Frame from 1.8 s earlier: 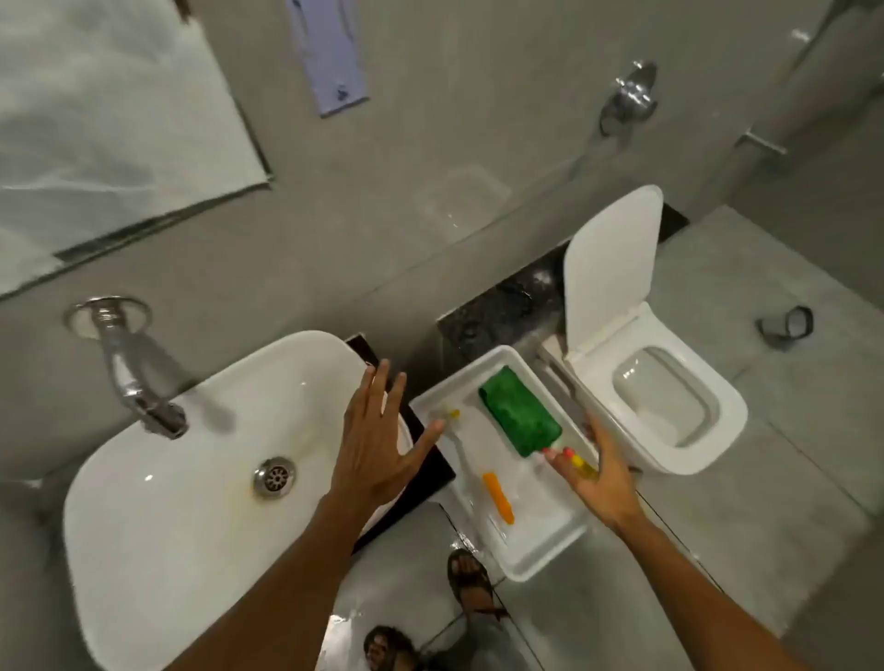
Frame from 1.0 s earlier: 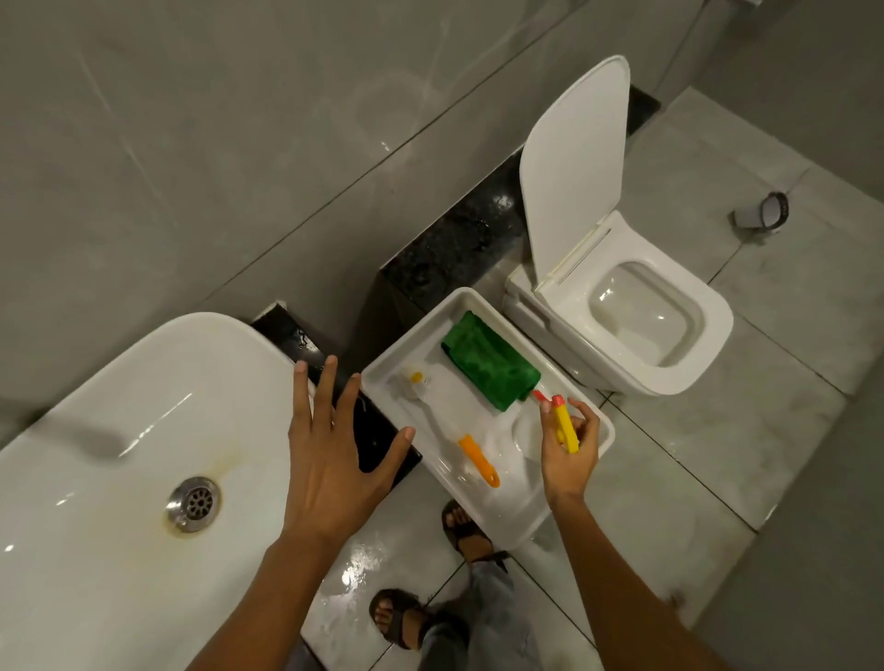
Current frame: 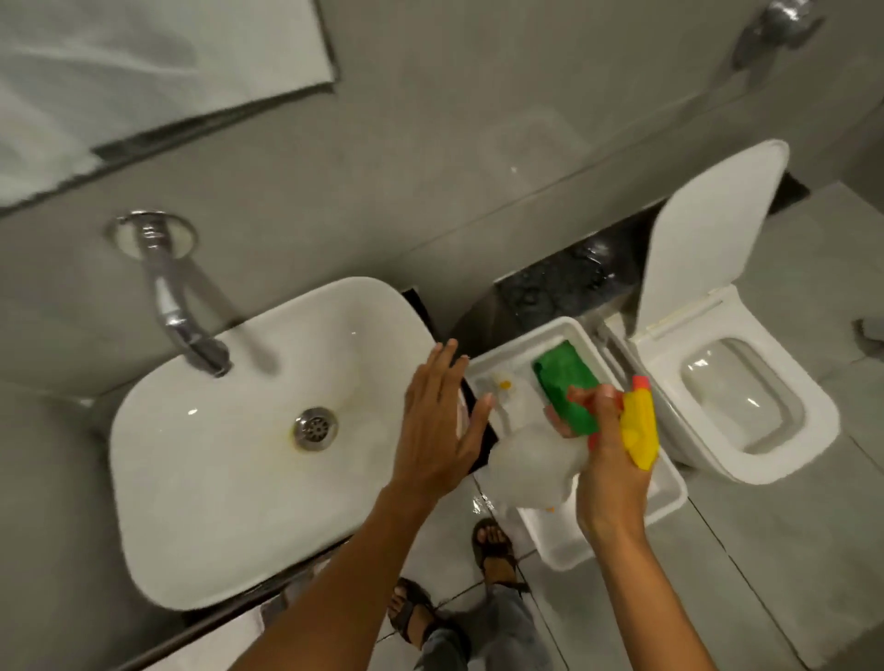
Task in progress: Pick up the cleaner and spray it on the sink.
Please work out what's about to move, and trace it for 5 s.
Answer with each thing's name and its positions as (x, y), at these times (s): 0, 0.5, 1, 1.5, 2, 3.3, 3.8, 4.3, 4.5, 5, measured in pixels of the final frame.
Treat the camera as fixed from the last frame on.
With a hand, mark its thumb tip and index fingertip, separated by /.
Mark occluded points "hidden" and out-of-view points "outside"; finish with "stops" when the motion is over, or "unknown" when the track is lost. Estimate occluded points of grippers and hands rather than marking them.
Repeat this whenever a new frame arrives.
spray bottle with yellow and red trigger: (573, 454) (362, 630) outside (345, 606) outside (399, 639) outside (406, 566) (523, 533) (610, 464)
left hand: (485, 394)/(461, 354) (206, 462)/(199, 444) (153, 483)/(146, 462) (158, 481)/(155, 468) (158, 483)/(157, 471) (151, 486)/(157, 478) (134, 490)/(146, 482) (200, 473)/(183, 457) (322, 430)/(294, 412) (509, 406)/(450, 343)
right hand: (611, 389)/(607, 373) (335, 501)/(334, 511) (252, 540)/(242, 575) (336, 461)/(338, 514) (343, 539)/(355, 590) (366, 505)/(369, 522) (199, 581)/(199, 596) (375, 466)/(374, 480) (500, 432)/(487, 441) (592, 419)/(597, 413)

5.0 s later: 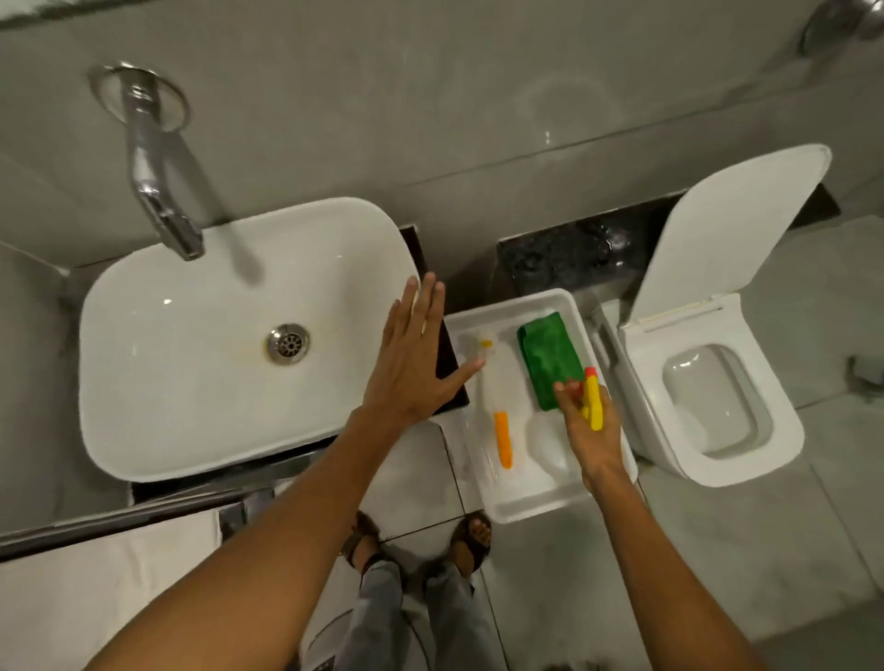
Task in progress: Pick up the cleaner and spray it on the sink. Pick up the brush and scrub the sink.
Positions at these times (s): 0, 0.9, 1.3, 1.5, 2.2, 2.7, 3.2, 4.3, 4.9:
scrub brush with orange handle: (497, 401) (497, 401) (494, 397) (492, 393) (524, 376) (238, 382) (229, 374) (174, 356) (333, 393)
left hand: (478, 354)/(434, 282) (482, 349)/(435, 285) (480, 348)/(436, 286) (477, 347)/(439, 288) (425, 341)/(399, 301) (106, 370)/(110, 367) (138, 368)/(138, 362) (113, 369)/(133, 368) (120, 366)/(137, 365)
right hand: (559, 386)/(565, 381) (562, 445)/(600, 439) (483, 424)/(509, 415) (493, 410)/(507, 404) (521, 408)/(517, 428) (210, 388)/(238, 417) (213, 380)/(238, 388) (169, 351)/(153, 383) (325, 395)/(318, 422)

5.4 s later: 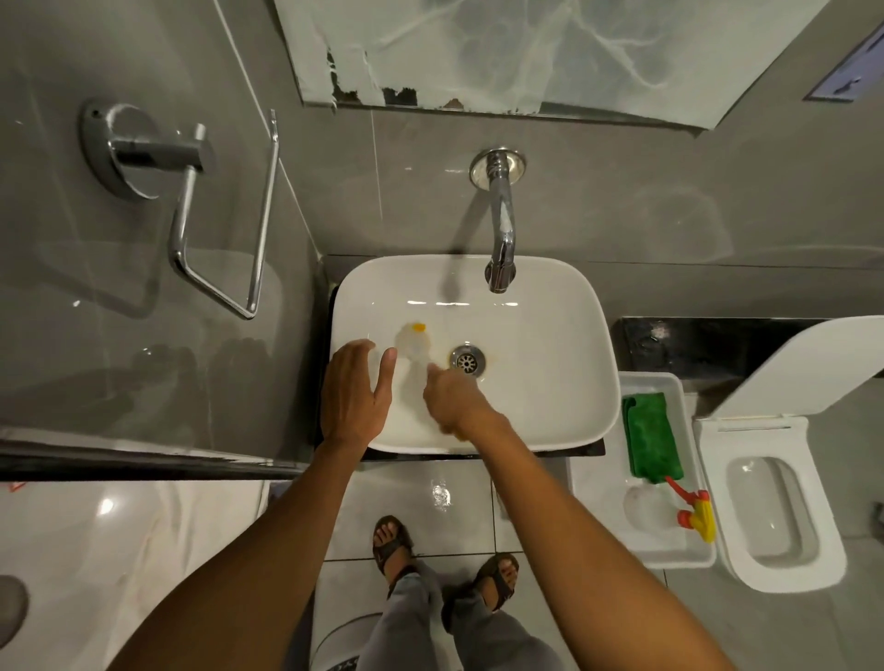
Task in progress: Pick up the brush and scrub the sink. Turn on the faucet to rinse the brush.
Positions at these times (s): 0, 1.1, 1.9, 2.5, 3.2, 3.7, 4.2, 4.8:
scrub brush with orange handle: (434, 369) (488, 332) (436, 343) (528, 436) (508, 399) (502, 400) (497, 402) (517, 422)
chrome faucet knob: (500, 274) (500, 274) (500, 274) (500, 274) (500, 249) (500, 252) (499, 260) (497, 264)
left hand: (391, 352)/(373, 347) (389, 354)/(372, 345) (388, 351)/(361, 330) (419, 365)/(390, 350) (523, 269)/(486, 272) (520, 272)/(491, 275) (514, 277)/(493, 289) (516, 276)/(491, 288)
right hand: (443, 389)/(439, 384) (488, 337)/(509, 351) (444, 360)/(452, 355) (536, 442)/(534, 464) (505, 407)/(516, 425) (498, 409)/(509, 428) (493, 408)/(504, 428) (519, 423)/(524, 457)

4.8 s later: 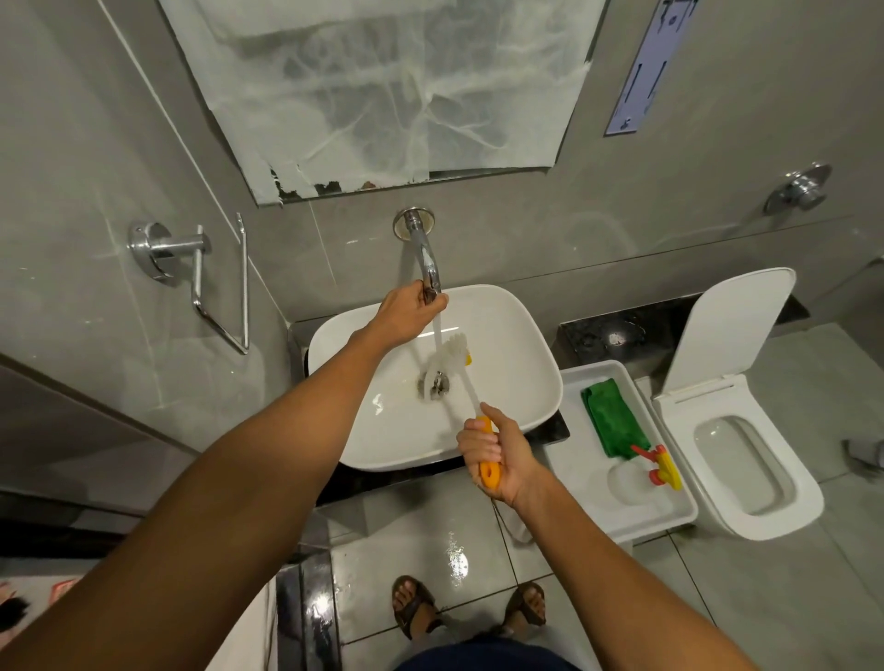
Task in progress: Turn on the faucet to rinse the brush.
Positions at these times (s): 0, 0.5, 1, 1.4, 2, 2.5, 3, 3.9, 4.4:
scrub brush with orange handle: (474, 407) (471, 412) (470, 412) (469, 406) (468, 396) (470, 397) (596, 374) (584, 431) (571, 438)
left hand: (445, 295)/(429, 309) (446, 295)/(428, 308) (449, 302)/(427, 304) (442, 299)/(437, 299) (449, 290)/(420, 297) (444, 300)/(414, 319) (518, 343)/(495, 362) (583, 387)/(558, 341) (581, 388)/(561, 345)
right hand: (477, 409)/(485, 431) (479, 408)/(477, 440) (475, 414)/(483, 439) (475, 406)/(474, 432) (468, 399)/(476, 423) (467, 398)/(480, 419) (599, 387)/(595, 413) (588, 440)/(587, 450) (578, 451)/(580, 449)

